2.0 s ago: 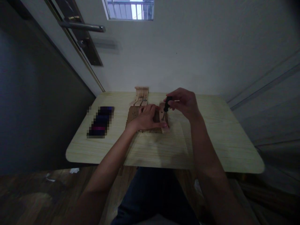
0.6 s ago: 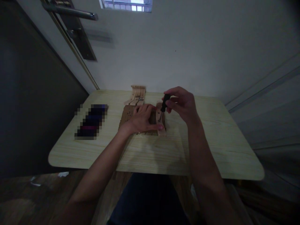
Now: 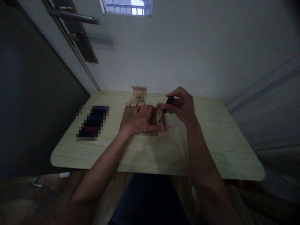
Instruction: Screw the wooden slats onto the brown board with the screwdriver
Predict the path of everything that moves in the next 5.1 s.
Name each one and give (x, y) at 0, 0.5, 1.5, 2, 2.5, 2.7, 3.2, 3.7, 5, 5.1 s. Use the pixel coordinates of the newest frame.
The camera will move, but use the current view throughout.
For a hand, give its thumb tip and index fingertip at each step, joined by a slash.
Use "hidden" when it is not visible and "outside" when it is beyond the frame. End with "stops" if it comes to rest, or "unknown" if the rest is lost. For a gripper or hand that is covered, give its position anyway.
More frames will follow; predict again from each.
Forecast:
right hand: (163, 108)/(169, 99) (163, 105)/(163, 97) (166, 102)/(173, 98) (171, 100)/(167, 96) (168, 101)/(172, 97) (163, 103)/(171, 97) (168, 103)/(164, 94) (163, 106)/(168, 95) (167, 104)/(172, 95) (166, 104)/(169, 93)

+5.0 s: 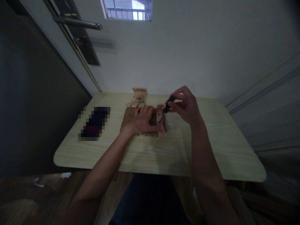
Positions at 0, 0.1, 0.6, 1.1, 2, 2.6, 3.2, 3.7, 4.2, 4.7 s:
right hand: (167, 105)/(172, 96) (166, 106)/(169, 95) (164, 108)/(169, 98) (165, 106)/(171, 99) (169, 102)/(166, 98) (164, 104)/(164, 99) (162, 106)/(167, 100) (168, 103)/(165, 96) stops

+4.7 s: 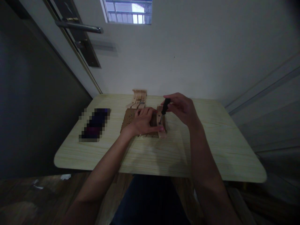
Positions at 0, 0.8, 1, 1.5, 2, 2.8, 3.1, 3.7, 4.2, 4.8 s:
right hand: (168, 106)/(164, 99) (163, 108)/(168, 99) (163, 108)/(167, 101) (166, 108)/(171, 102) (168, 106)/(167, 100) (167, 106)/(165, 99) (164, 108)/(168, 101) (168, 107)/(165, 100) (161, 109)/(167, 99) (165, 108)/(166, 101)

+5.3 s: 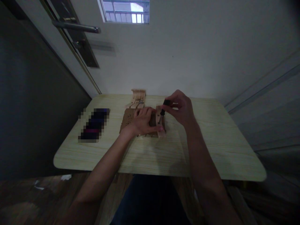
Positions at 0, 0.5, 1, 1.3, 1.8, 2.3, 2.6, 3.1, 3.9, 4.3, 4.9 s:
right hand: (161, 107)/(167, 103) (161, 109)/(168, 101) (166, 107)/(164, 101) (159, 110)/(167, 100) (165, 106)/(164, 100) (159, 110)/(160, 99) (164, 109)/(159, 98) (159, 110)/(161, 99) (160, 109)/(165, 103) (163, 107)/(161, 102) (160, 108)/(162, 100)

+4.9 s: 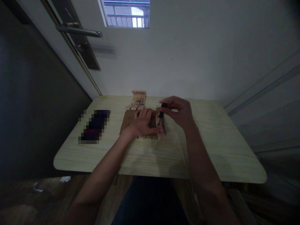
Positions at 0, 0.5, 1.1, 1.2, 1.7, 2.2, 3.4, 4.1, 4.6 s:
right hand: (159, 110)/(161, 102) (164, 109)/(161, 102) (164, 108)/(164, 105) (166, 106)/(162, 106) (168, 104)/(168, 106) (163, 109)/(159, 104) (159, 111)/(164, 105) (160, 112)/(168, 107) (161, 111)/(158, 105)

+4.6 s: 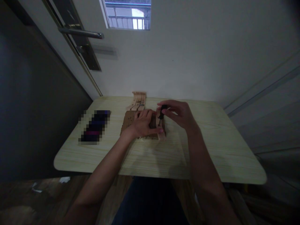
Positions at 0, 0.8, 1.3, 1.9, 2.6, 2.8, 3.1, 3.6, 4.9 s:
right hand: (162, 112)/(158, 106) (160, 113)/(162, 105) (163, 109)/(162, 105) (161, 112)/(157, 106) (159, 113)/(165, 107) (160, 113)/(160, 105) (164, 111)/(159, 104) (160, 113)/(167, 107) (165, 112)/(161, 103)

